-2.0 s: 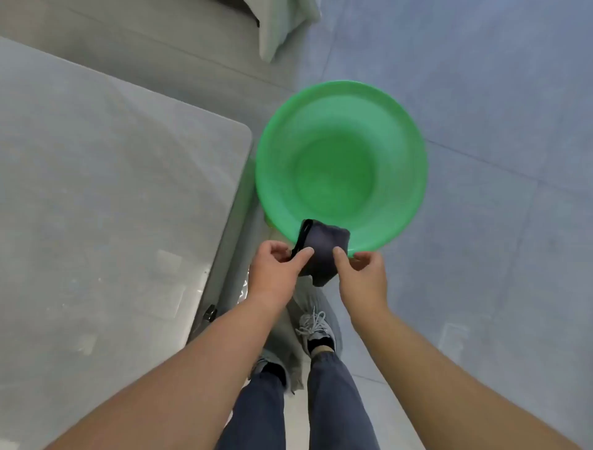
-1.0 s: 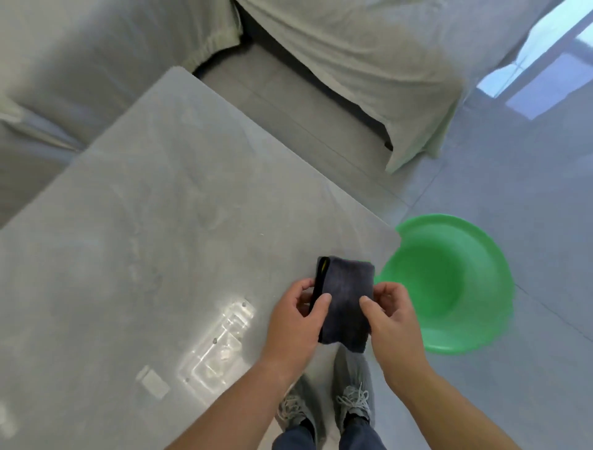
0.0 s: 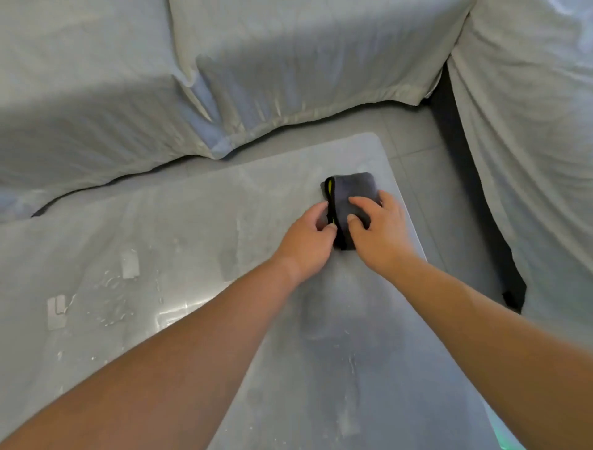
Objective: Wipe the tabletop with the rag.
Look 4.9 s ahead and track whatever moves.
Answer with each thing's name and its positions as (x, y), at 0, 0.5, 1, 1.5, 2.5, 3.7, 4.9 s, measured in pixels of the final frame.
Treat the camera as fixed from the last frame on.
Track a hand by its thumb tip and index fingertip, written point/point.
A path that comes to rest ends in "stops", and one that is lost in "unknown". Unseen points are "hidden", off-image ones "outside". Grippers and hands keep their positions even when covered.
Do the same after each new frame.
dark gray folded rag: (353, 209) (345, 200) (340, 162) (298, 191) (342, 221) (349, 286) (344, 293)
left hand: (333, 222)/(339, 201) (278, 253)/(263, 221) (281, 256)/(261, 220) (280, 254)/(262, 219) (289, 305)/(281, 268) (293, 356)/(280, 307) (310, 386)/(291, 339)
right hand: (353, 214)/(352, 196) (322, 214)/(343, 183) (325, 174)/(332, 143) (294, 210)/(285, 181) (342, 239)/(333, 209) (350, 305)/(339, 271) (339, 314)/(334, 277)

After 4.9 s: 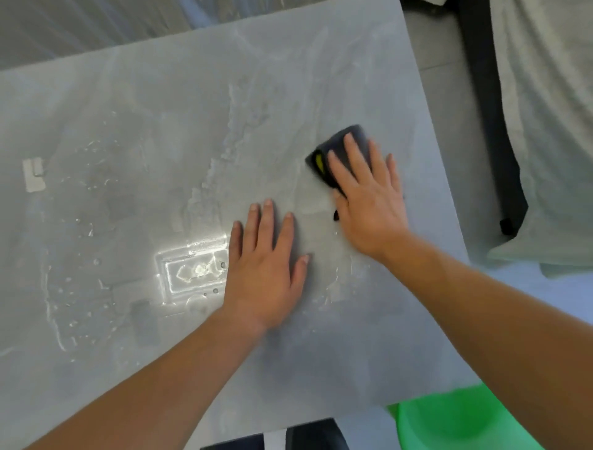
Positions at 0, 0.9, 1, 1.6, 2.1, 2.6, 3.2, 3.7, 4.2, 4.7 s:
dark gray folded rag: (345, 165) (350, 254) (351, 265) (399, 250) (448, 250) (362, 278) (395, 361) (360, 358) (262, 374) (257, 342)
left hand: (303, 251)/(286, 212) (298, 256)/(286, 219) (304, 277)/(296, 237) (321, 312)/(300, 257) (314, 310)/(301, 264) (299, 340)/(288, 285) (316, 384)/(314, 331) (279, 380)/(274, 330) (202, 348)/(203, 312) (194, 353)/(201, 314)
right hand: (338, 187)/(335, 150) (346, 280)/(340, 242) (356, 292)/(342, 258) (393, 273)/(395, 236) (432, 263)/(451, 231) (349, 303)/(357, 264) (380, 390)/(389, 348) (346, 385)/(348, 346) (261, 401)/(247, 361) (255, 366)/(240, 327)

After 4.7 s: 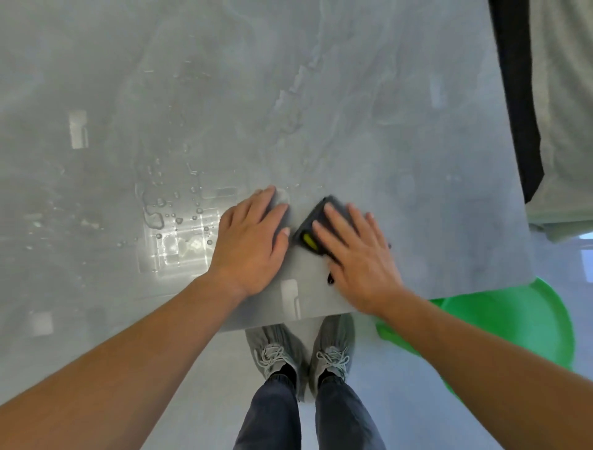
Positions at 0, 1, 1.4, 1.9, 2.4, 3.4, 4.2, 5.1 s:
dark gray folded rag: (333, 233) (324, 137) (308, 140) (331, 75) (313, 54) outside (235, 38) (249, 96)
left hand: (286, 227)/(283, 204) (265, 178)/(256, 153) (267, 141)/(256, 126) (268, 107)/(249, 70) (268, 82)/(254, 80) (239, 66)/(222, 45) (196, 83)/(178, 60) (193, 130)/(189, 110)
right hand: (328, 254)/(317, 219) (320, 155)/(313, 122) (313, 160)/(297, 129) (333, 92)/(322, 65) (315, 74)/(301, 47) outside (247, 56)/(227, 29) (261, 121)/(239, 87)

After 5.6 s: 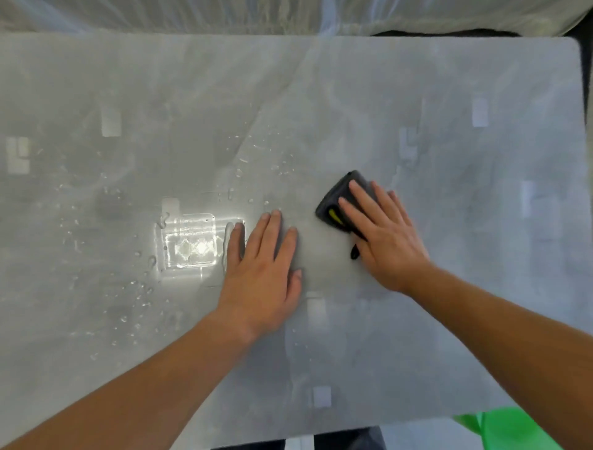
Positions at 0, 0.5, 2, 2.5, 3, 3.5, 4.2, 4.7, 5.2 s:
dark gray folded rag: (352, 208) (346, 254) (347, 334) (330, 354) (321, 327) (286, 384) (292, 308) (310, 251) (318, 194)
left hand: (296, 268)/(288, 229) (286, 285)/(281, 249) (248, 381)/(239, 337) (245, 386)/(238, 336) (237, 391)/(237, 336) (233, 389)/(235, 339) (221, 350)/(215, 307) (216, 326)/(211, 303) (221, 241)/(210, 206)
right hand: (359, 233)/(344, 197) (355, 279)/(338, 243) (350, 367)/(341, 321) (318, 377)/(325, 339) (309, 344)/(316, 309) (270, 406)/(274, 365) (284, 324)/(282, 289) (300, 267)/(301, 233) (311, 210)/(309, 178)

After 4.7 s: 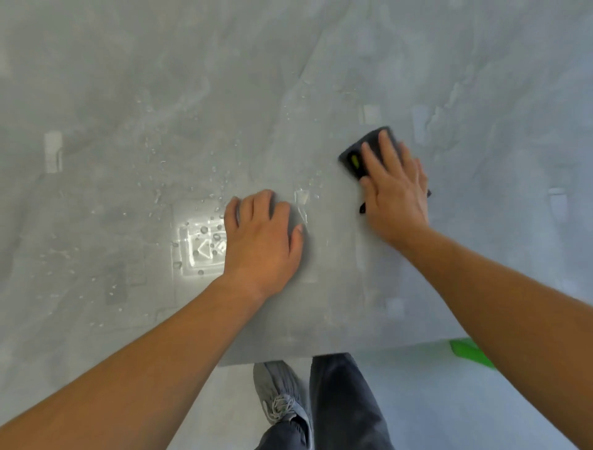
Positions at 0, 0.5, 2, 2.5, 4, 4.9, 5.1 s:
dark gray folded rag: (376, 162) (381, 108) outside outside (313, 94) (332, 125) (316, 161)
left hand: (295, 226)/(283, 214) (296, 147)/(281, 119) (284, 90)/(273, 67) (283, 93)/(273, 65) (276, 157)/(257, 134) (281, 167)/(263, 146) (278, 186)/(261, 163)
right hand: (367, 179)/(366, 147) (374, 124)/(371, 95) outside (300, 3)/outside (321, 111)/(306, 86) (337, 145)/(325, 118) (317, 184)/(309, 156)

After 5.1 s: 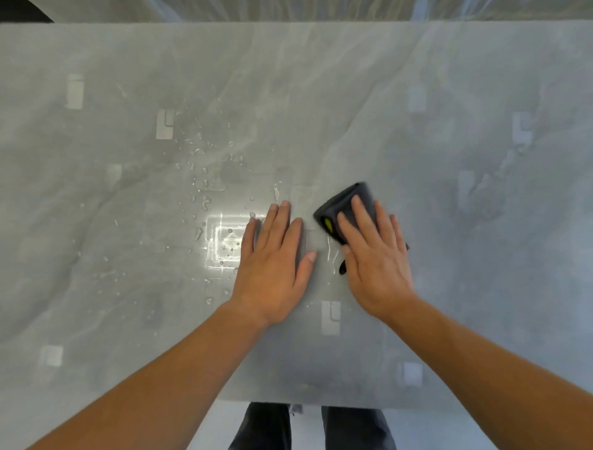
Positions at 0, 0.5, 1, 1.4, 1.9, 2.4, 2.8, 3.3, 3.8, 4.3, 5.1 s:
dark gray folded rag: (351, 220) (342, 259) (334, 302) (347, 270) (349, 322) (330, 351) (284, 331) (278, 288) (259, 274) (239, 270) (294, 161)
left hand: (312, 247)/(298, 217) (288, 282)/(281, 243) (287, 321)/(287, 277) (277, 347)/(275, 303) (257, 360)/(253, 320) (246, 360)/(246, 324) (198, 337)/(194, 298) (183, 337)/(186, 305) (188, 315)/(191, 278) (180, 311)/(189, 277) (195, 214)/(194, 185)
right hand: (349, 244)/(345, 213) (338, 287)/(334, 252) (334, 329)/(328, 293) (342, 298)/(340, 260) (344, 351)/(342, 313) (317, 377)/(323, 341) (273, 352)/(280, 318) (266, 307)/(273, 274) (253, 296)/(257, 263) (237, 291)/(236, 259) (283, 179)/(291, 148)

